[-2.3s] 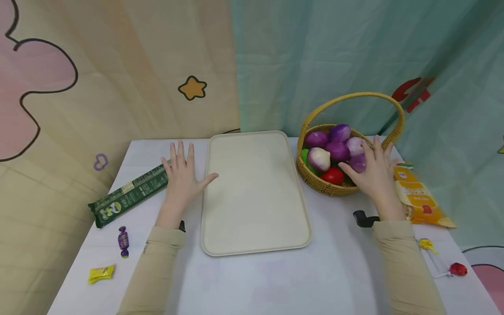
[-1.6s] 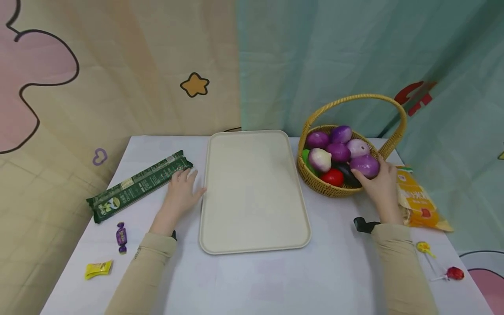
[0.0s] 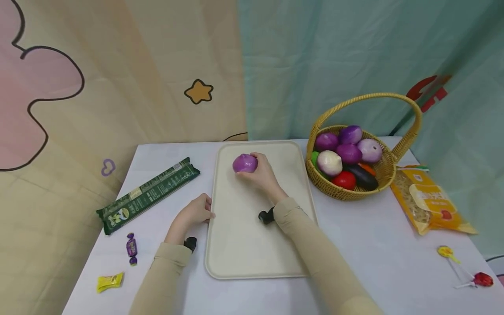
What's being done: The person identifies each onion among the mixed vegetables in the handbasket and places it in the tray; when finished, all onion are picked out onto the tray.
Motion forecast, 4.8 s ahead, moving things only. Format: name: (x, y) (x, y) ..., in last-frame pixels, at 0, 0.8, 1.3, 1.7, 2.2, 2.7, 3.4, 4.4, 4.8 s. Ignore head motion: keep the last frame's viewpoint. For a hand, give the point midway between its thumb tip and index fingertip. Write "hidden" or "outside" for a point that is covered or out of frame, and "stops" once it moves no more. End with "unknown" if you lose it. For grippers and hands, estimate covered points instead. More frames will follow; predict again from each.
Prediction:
white-topped onion: (329, 163) (329, 163) (329, 163) (329, 162) (330, 159) (274, 154) (265, 161) stops
left hand: (210, 212) (211, 210) (212, 199) stops
right hand: (243, 163) (246, 158) (328, 151) (328, 159) (329, 158) (275, 151) (264, 158) (355, 147) (352, 150)

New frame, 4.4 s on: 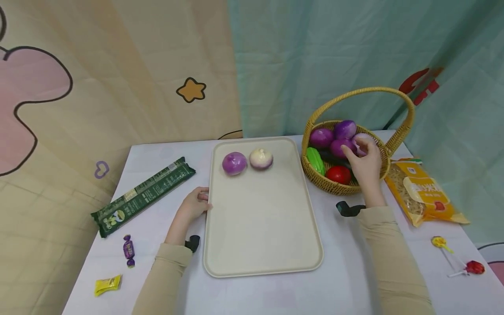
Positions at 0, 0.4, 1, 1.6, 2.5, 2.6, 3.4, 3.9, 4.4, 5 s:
magenta onion: (341, 148) (343, 149) (333, 151) (245, 183) (240, 186) stops
pale lilac onion: (362, 143) (362, 143) (362, 143) (362, 143) (362, 143) (362, 143) (362, 143) (360, 144) (362, 139) (293, 162)
right hand: (350, 142) (347, 146) (336, 149) (244, 181) (243, 180) (249, 174) (370, 124) (363, 136) (365, 135) (294, 160)

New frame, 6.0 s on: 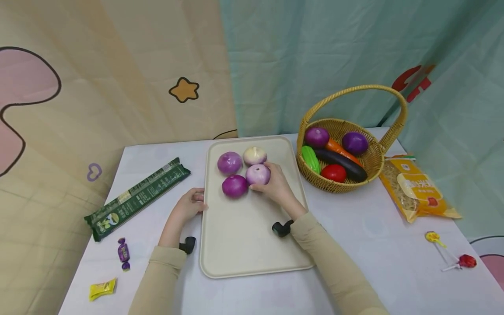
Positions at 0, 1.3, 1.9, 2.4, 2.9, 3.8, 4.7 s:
large magenta onion: (317, 137) (317, 137) (316, 136) (318, 138) (313, 167) (237, 210) (237, 210)
right hand: (256, 173) (319, 127) (317, 134) (321, 136) (316, 166) (236, 211) (316, 137)

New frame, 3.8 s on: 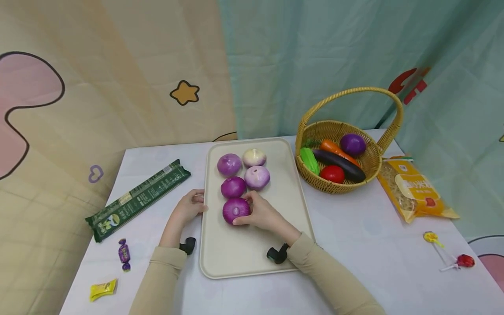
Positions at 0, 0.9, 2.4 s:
dark violet onion: (353, 144) (353, 144) (346, 136)
right hand: (236, 211) (314, 138) (351, 132)

